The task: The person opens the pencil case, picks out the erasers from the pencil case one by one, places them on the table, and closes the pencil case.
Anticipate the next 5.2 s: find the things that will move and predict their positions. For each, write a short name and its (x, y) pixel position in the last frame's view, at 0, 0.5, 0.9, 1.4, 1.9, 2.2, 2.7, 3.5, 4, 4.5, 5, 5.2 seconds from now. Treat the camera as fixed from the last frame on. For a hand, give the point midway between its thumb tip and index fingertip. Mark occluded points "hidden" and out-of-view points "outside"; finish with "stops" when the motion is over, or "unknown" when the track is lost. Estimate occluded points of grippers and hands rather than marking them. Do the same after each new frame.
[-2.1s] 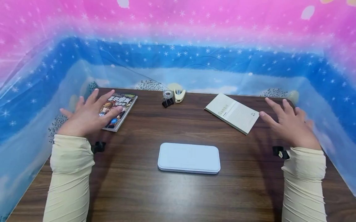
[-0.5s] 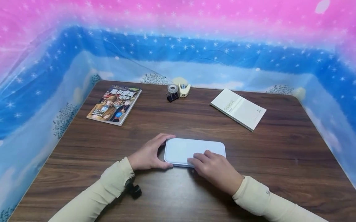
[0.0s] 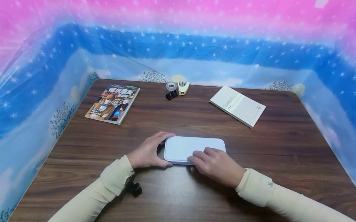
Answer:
white pencil case: (195, 150) (196, 144) (195, 142) stops
pink eraser: hidden (214, 151) (214, 151) (214, 151) (214, 151) (215, 151) (215, 150) (253, 138) (253, 139) stops
right hand: (188, 156) (208, 122) (212, 114) (211, 116) (214, 143) (213, 147) (213, 148) (247, 137) (247, 136) (211, 145) (200, 147) (201, 148)

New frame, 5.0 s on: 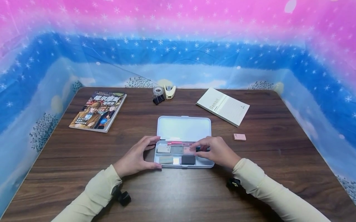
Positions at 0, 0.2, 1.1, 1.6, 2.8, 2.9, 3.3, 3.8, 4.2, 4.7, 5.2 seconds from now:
pink eraser: (190, 150) (189, 150) (246, 132) (257, 137) stops
gray eraser: (177, 149) (177, 149) (177, 149) (177, 149) (177, 149) (177, 149) (177, 149) (204, 141) (242, 145) stops
right hand: (189, 149) (189, 149) (244, 133) (253, 134) (181, 147) (179, 147) (178, 148) (206, 140) (242, 145) (241, 145) (224, 141)

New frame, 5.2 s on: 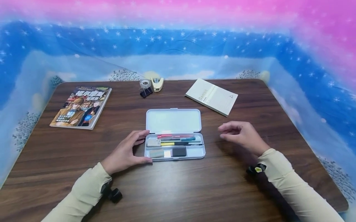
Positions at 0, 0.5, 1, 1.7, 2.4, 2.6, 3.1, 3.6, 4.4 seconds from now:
pale green eraser: (157, 153) (157, 153) (157, 153) (218, 134) (246, 137) stops
right hand: (214, 132) (161, 150) (156, 151) (217, 133) (243, 136) (243, 134) (211, 137) (180, 150) (182, 152)

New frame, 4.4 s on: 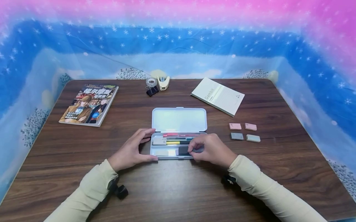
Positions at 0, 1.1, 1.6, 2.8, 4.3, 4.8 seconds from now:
black eraser: (185, 150) (238, 146) hidden (238, 145) stops
white printed eraser: (160, 141) (160, 141) (160, 141) (158, 141) (255, 148) (255, 148)
right hand: (187, 151) (236, 145) (223, 141) (159, 141) (253, 147) (243, 142)

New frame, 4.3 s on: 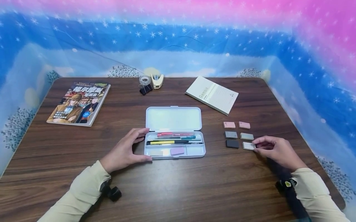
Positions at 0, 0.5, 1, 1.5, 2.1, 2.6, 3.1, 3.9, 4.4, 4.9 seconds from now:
small cream eraser: (166, 152) (166, 152) (166, 152) (161, 153) (157, 153) (218, 147) (232, 152) (234, 153) stops
right hand: (246, 145) (236, 140) (174, 149) (156, 151) (156, 150) (217, 147) (231, 153) (198, 149) (177, 151) (174, 151)

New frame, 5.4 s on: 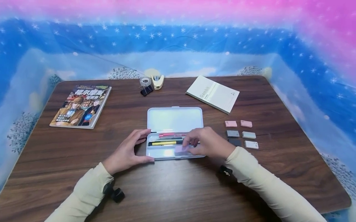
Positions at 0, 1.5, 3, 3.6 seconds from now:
white pencil case: (175, 133) (176, 135) (176, 138) (176, 146)
purple eraser: (181, 149) (258, 157) hidden hidden
right hand: (184, 147) (254, 150) (201, 112) (198, 145)

